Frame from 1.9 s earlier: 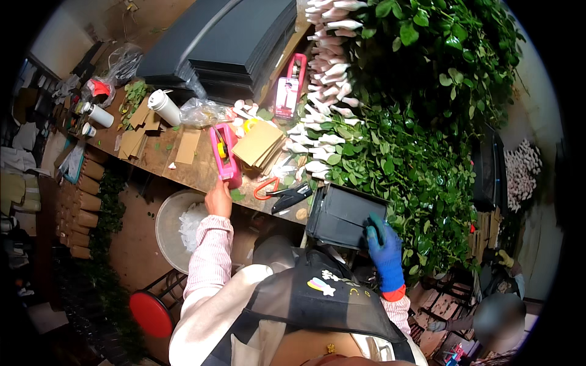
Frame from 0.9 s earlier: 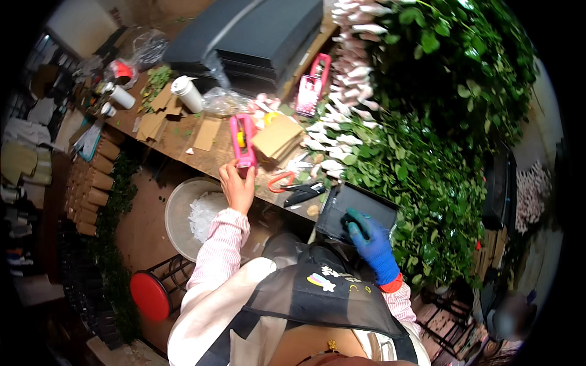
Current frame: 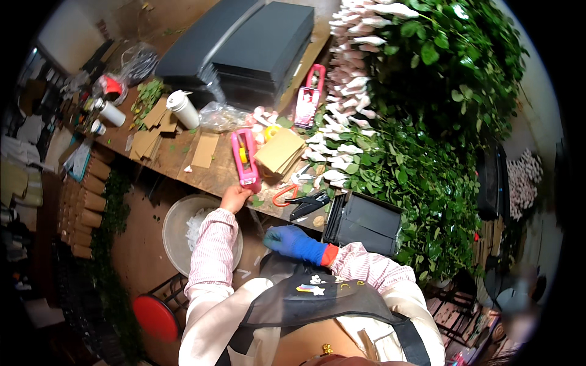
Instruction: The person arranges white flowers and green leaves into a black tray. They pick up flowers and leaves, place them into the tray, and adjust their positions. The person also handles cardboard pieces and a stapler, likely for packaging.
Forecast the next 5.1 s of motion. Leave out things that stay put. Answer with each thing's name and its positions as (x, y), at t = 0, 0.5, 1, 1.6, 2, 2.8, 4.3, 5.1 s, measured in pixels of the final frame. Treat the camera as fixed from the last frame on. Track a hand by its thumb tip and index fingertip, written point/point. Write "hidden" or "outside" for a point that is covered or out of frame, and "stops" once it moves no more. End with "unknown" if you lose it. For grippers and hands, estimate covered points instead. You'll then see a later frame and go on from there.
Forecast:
black-wrapped rose bouquet: (364, 225) (364, 225) (364, 225) (358, 243) (372, 223) (401, 234) outside (398, 354)
clear tape strip: (257, 218) (358, 240) (383, 245) (371, 236) hidden hidden hidden hidden
left hand: (251, 193)/(253, 196) (352, 210)/(361, 206) (394, 205)/(405, 193) (392, 204)/(405, 194) (304, 178)/(301, 169) (361, 198)/(385, 215) (458, 353)/(451, 362) (413, 322)/(411, 324)
right hand: (265, 245)/(268, 243) (364, 281)/(354, 277) (382, 271)/(373, 269) (356, 260)/(356, 260) (319, 236)/(324, 221) (437, 277)/(447, 272) outside outside/(396, 358)

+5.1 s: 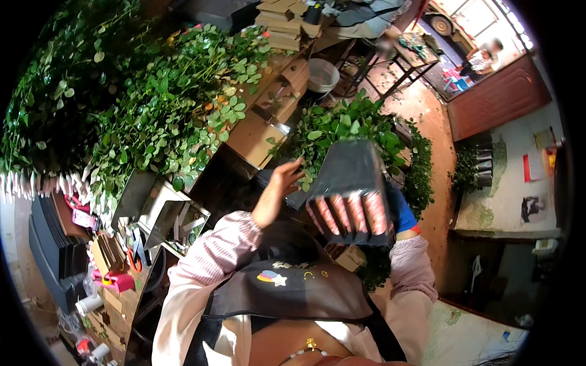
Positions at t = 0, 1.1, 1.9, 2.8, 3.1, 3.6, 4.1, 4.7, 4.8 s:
black-wrapped rose bouquet: (350, 190) (306, 185) (306, 185) (306, 185) (306, 185) (306, 185) (306, 185) hidden hidden
brown corrugated cardboard sheet: (255, 139) (255, 139) (255, 139) (264, 148) (266, 138) (323, 170) (292, 137) (79, 106) (85, 182)
left hand: (277, 175)/(298, 168) (235, 284)/(230, 281) (177, 207)/(166, 191) (168, 238)/(159, 222) (174, 212)/(162, 196) (256, 154)/(260, 155) (274, 125)/(277, 120) (141, 196)/(152, 200) (132, 208)/(148, 204)
right hand: (385, 181)/(372, 180) (301, 213)/(298, 209) (280, 229)/(283, 229) (265, 163)/(273, 170) (280, 159)/(286, 163) (378, 221)/(382, 226) (304, 121)/(304, 81) unknown

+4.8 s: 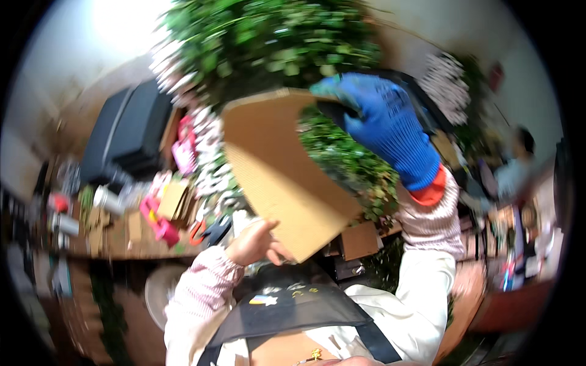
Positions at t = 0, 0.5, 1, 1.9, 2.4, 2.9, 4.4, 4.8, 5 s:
brown corrugated cardboard sheet: (273, 169) (249, 221) (260, 221) (256, 216) (261, 219) (264, 226) (257, 221) (261, 215) (266, 216)
left hand: (271, 218)/(283, 227) (239, 235)/(240, 259) (276, 243)/(274, 214) (270, 235)/(275, 216) (277, 242)/(274, 212) (281, 242)/(277, 214) (243, 238)/(242, 221) (258, 237)/(256, 230) (255, 245)/(257, 231)
right hand: (331, 106)/(322, 86) (261, 194)/(264, 189) (255, 198)/(249, 183) (252, 254)/(236, 232) (271, 255)/(261, 240) (261, 203)/(260, 190) (267, 231)/(273, 235) (268, 231)/(278, 233) (294, 222)/(299, 223)

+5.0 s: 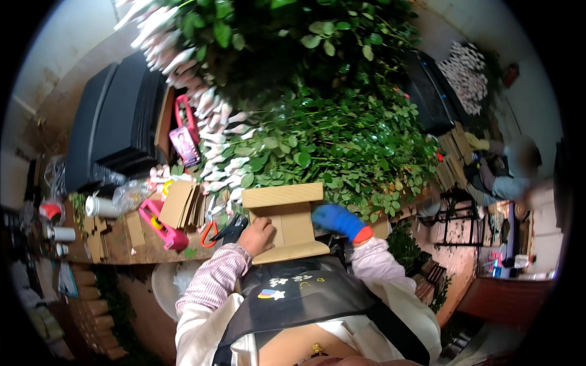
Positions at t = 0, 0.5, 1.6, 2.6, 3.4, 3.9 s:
white-capped rose stem: hidden hidden (317, 205) (315, 229) (312, 235) (314, 234)
white-capped rose stem: hidden hidden hidden (307, 152) (309, 226) (310, 226)
left hand: (271, 244)/(273, 230) (268, 246)/(275, 231) (272, 245)/(268, 217) (274, 246)/(273, 236) (271, 244)/(272, 228) (272, 236)/(274, 229)
right hand: (312, 220)/(316, 219) (337, 168)/(339, 162) (362, 201)/(355, 192) (349, 153)/(346, 140) (339, 194)/(339, 182) (386, 171)/(385, 159)

